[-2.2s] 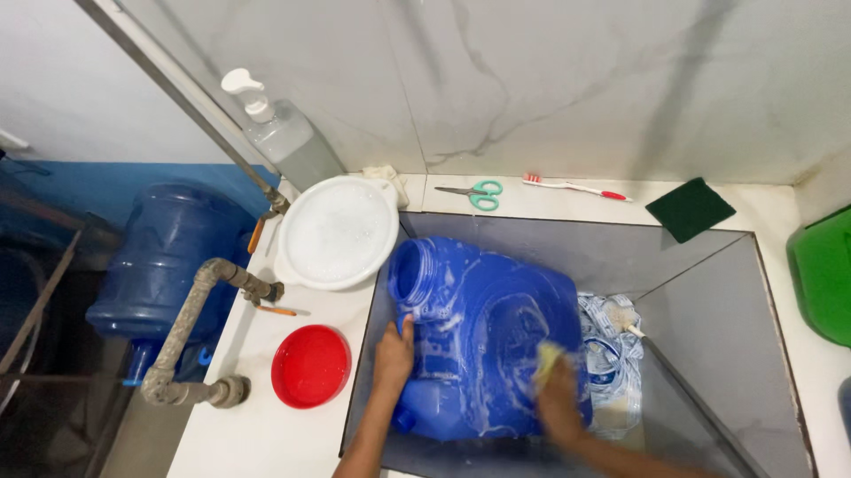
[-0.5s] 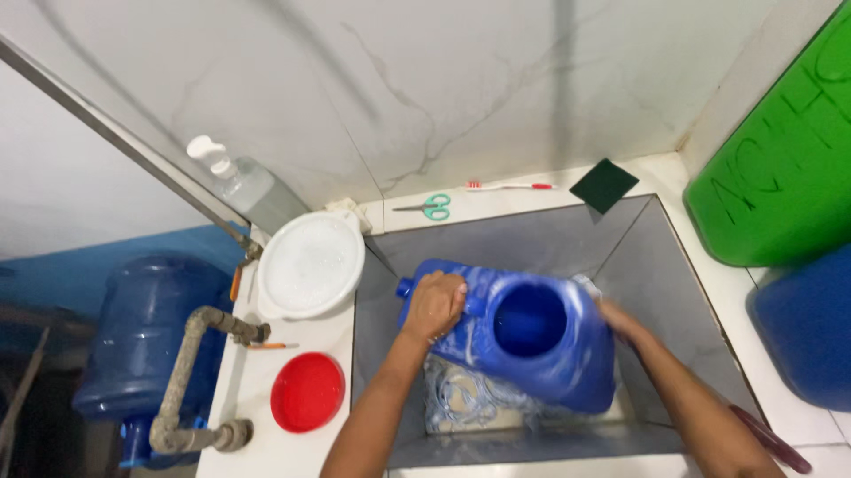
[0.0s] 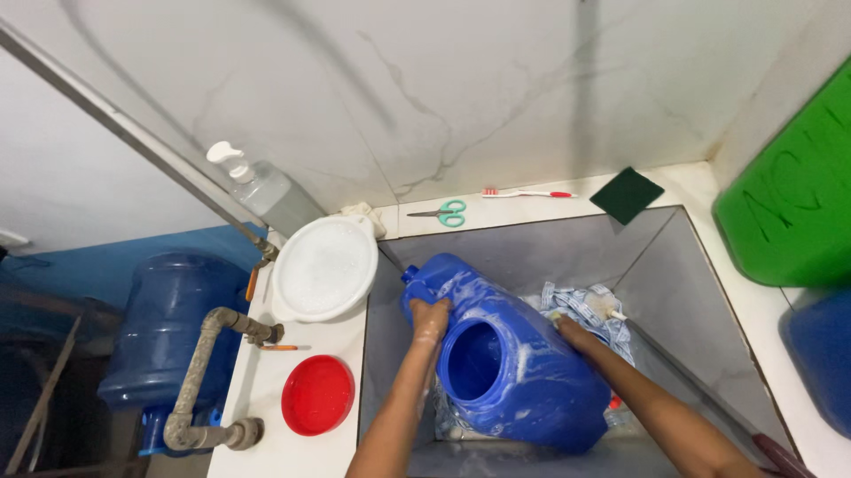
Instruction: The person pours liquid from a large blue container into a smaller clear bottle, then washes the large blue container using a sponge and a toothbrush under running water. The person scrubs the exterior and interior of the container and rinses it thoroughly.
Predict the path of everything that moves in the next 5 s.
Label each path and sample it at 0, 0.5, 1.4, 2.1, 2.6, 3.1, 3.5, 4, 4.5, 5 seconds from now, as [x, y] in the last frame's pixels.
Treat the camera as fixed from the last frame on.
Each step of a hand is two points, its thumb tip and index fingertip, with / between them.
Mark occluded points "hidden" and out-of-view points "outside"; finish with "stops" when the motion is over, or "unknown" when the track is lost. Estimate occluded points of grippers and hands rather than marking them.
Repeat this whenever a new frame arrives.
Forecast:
large blue plastic jerrycan: [512, 358] [519, 330] [490, 354] [472, 364] [469, 353] [468, 351] [486, 339] [524, 338] [496, 342] [469, 344]
yellow sponge: [556, 320] [586, 264] [504, 253] [532, 308] [483, 347] [494, 333] [498, 310] [544, 250] [510, 261] [524, 285]
left hand: [448, 298]/[421, 294] [519, 305]/[509, 269] [482, 340]/[477, 318] [442, 311]/[435, 305] [413, 311]/[410, 319] [426, 299]/[410, 300] [455, 269]/[429, 256] [506, 313]/[470, 305] [453, 333]/[443, 321] [412, 349]/[409, 345]
right hand: [541, 294]/[531, 285] [578, 267]/[568, 260] [520, 255]/[513, 258] [525, 315]/[529, 314] [487, 366]/[487, 367] [492, 351]/[495, 332] [495, 334]/[491, 299] [561, 256]/[543, 242] [513, 293]/[514, 273] [513, 300]/[517, 291]

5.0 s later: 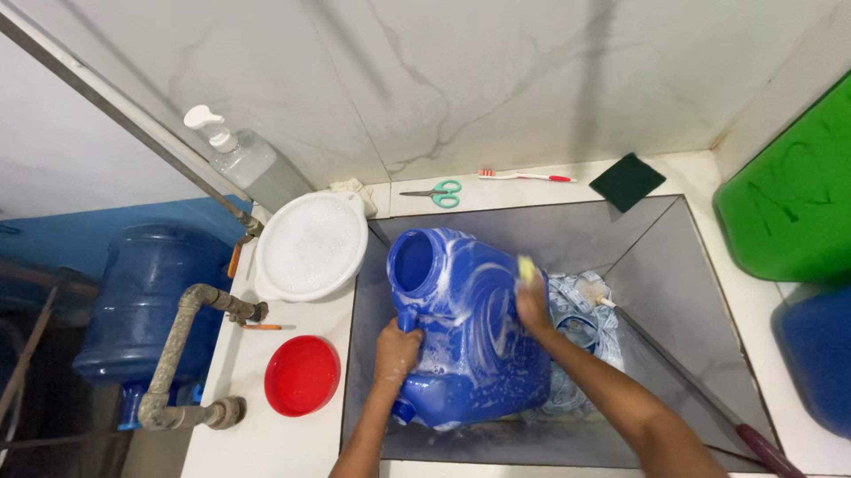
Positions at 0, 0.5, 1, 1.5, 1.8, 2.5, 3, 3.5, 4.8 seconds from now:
large blue plastic jerrycan: [472, 329] [478, 340] [486, 335] [506, 318] [509, 318] [491, 317] [495, 323] [495, 333] [505, 313]
yellow sponge: [527, 271] [520, 252] [553, 260] [508, 247] [540, 216] [513, 232] [528, 236] [536, 250] [461, 243]
left hand: [417, 334]/[412, 330] [427, 344]/[422, 329] [434, 357]/[423, 342] [486, 297]/[468, 288] [488, 319]/[473, 305] [480, 317]/[466, 309] [287, 241]/[286, 253] [273, 239]/[266, 252] [498, 296]/[481, 292]
right hand: [515, 286]/[520, 276] [524, 255]/[516, 253] [542, 259]/[539, 260] [514, 267]/[514, 241] [546, 228]/[545, 211] [515, 244]/[539, 218] [546, 248]/[556, 221] [555, 263]/[566, 236] [462, 214]/[457, 221]

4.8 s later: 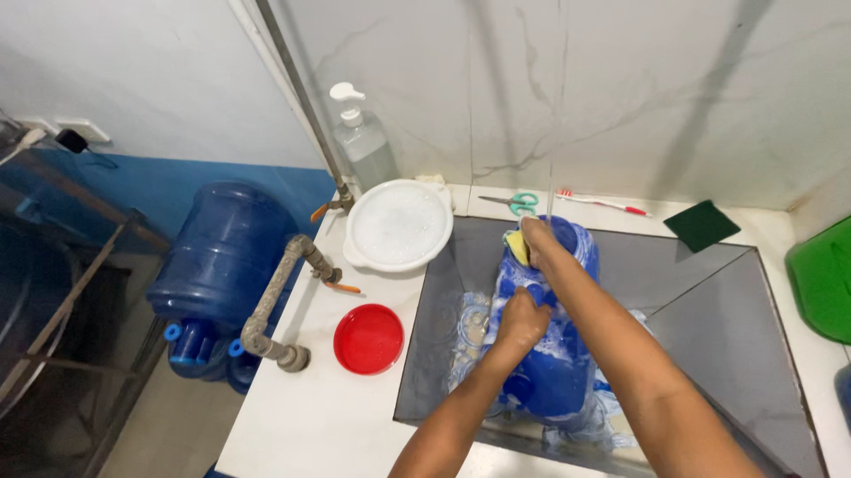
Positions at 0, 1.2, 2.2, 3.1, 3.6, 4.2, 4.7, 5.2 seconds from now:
large blue plastic jerrycan: [548, 325] [547, 339] [525, 333] [531, 332] [518, 323] [548, 306] [571, 304] [577, 303]
yellow sponge: [516, 246] [450, 232] [384, 220] stops
left hand: [545, 306]/[526, 299] [539, 322]/[517, 309] [504, 312]/[488, 312] [509, 320]/[491, 305] [494, 296]/[477, 295] [523, 267]/[518, 258] [553, 269]/[553, 250] [568, 270]/[569, 247]
right hand: [519, 220]/[513, 226] [451, 236]/[461, 234] [536, 214]/[532, 224] [532, 206]/[522, 216] [535, 216]/[530, 228] [524, 205]/[518, 214] [513, 196]/[512, 200] [520, 214]/[511, 222]

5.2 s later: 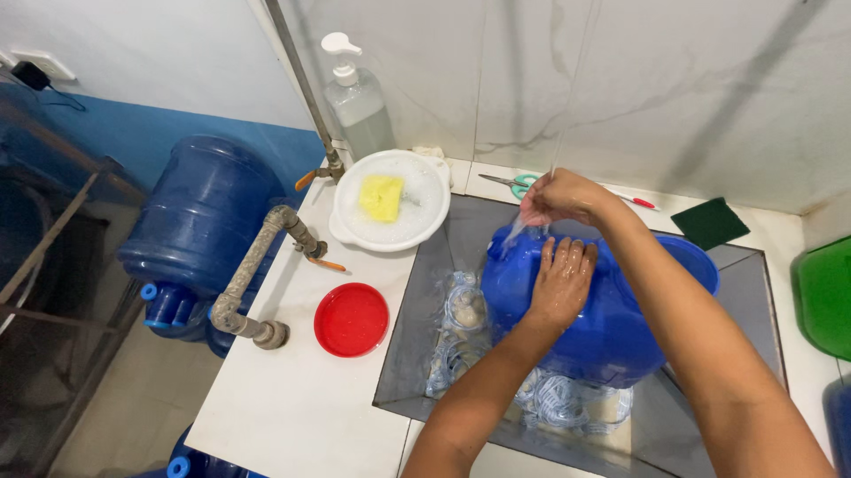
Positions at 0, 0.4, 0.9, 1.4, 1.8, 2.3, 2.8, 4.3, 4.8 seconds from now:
large blue plastic jerrycan: [592, 305] [573, 304] [565, 308] [547, 323] [520, 328] [524, 331] [527, 327] [529, 314] [561, 310]
left hand: [584, 269]/[588, 244] [562, 258]/[560, 231] [571, 279]/[555, 257] [531, 299]/[516, 280] [486, 300]/[464, 294] [492, 305]/[475, 305] [496, 305]/[482, 307] [499, 293]/[481, 279] [552, 259]/[546, 237]
right hand: [536, 203]/[526, 211] [542, 211]/[535, 219] [541, 211]/[535, 221] [539, 199]/[535, 212] [540, 200]/[535, 213] [528, 186]/[531, 197] [534, 183]/[516, 189] [548, 202]/[538, 210] [547, 201]/[542, 206]

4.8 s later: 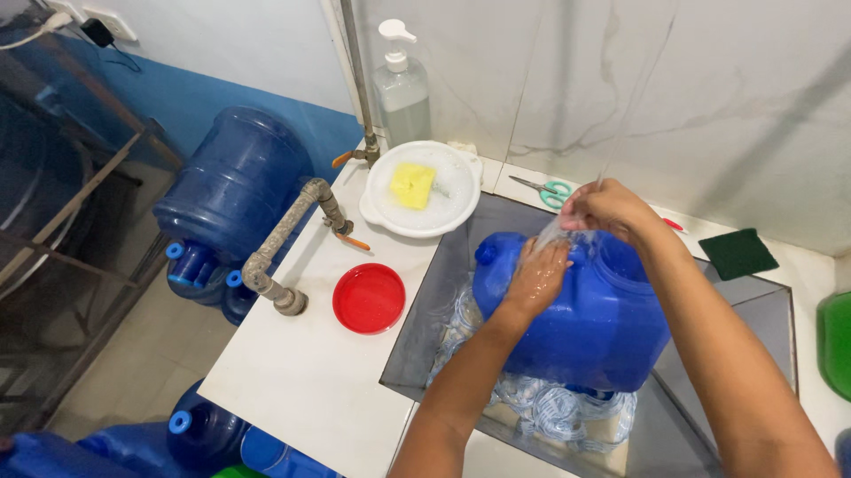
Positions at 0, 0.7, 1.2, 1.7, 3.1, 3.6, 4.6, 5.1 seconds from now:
large blue plastic jerrycan: [574, 312] [579, 309] [578, 311] [561, 321] [582, 307] [596, 318] [579, 317] [555, 327]
left hand: [570, 263]/[566, 241] [564, 255]/[569, 241] [584, 276]/[574, 251] [567, 291]/[546, 271] [578, 262]/[572, 241] [597, 279]/[587, 256] [571, 281]/[558, 259] [563, 276]/[539, 292]
right hand: [571, 206]/[566, 211] [566, 214]/[558, 215] [574, 223]/[566, 225] [554, 218]/[546, 222] [568, 197]/[561, 208] [567, 217]/[559, 221] [569, 221]/[561, 221] [558, 239]/[552, 236]

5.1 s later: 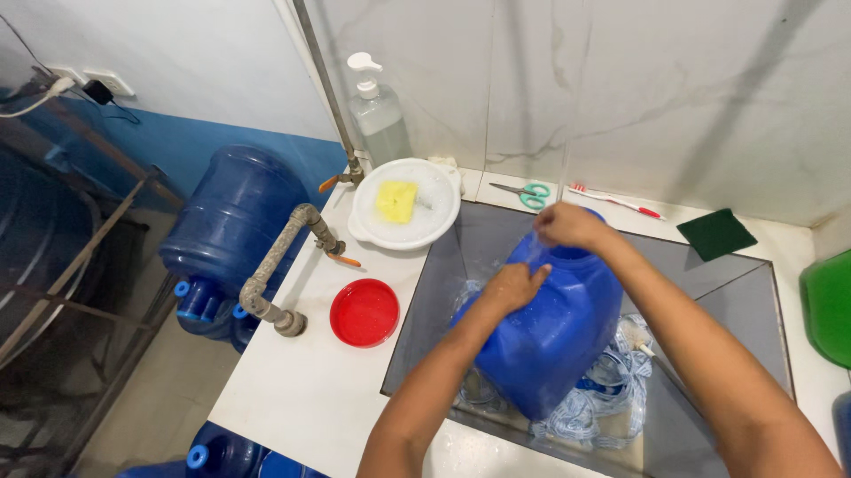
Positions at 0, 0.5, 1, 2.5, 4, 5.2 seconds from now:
large blue plastic jerrycan: [545, 316] [557, 324] [531, 241] [599, 282] [536, 307] [585, 311]
left hand: [548, 266]/[528, 284] [498, 303]/[503, 299] [443, 333]/[468, 332] [544, 227]/[522, 174] [516, 287]/[504, 283] [585, 227]/[578, 233]
right hand: [542, 231]/[536, 229] [539, 284]/[544, 249] [547, 96]/[553, 47] [627, 289]/[626, 270] [530, 206]/[526, 207] [558, 191]/[549, 197]

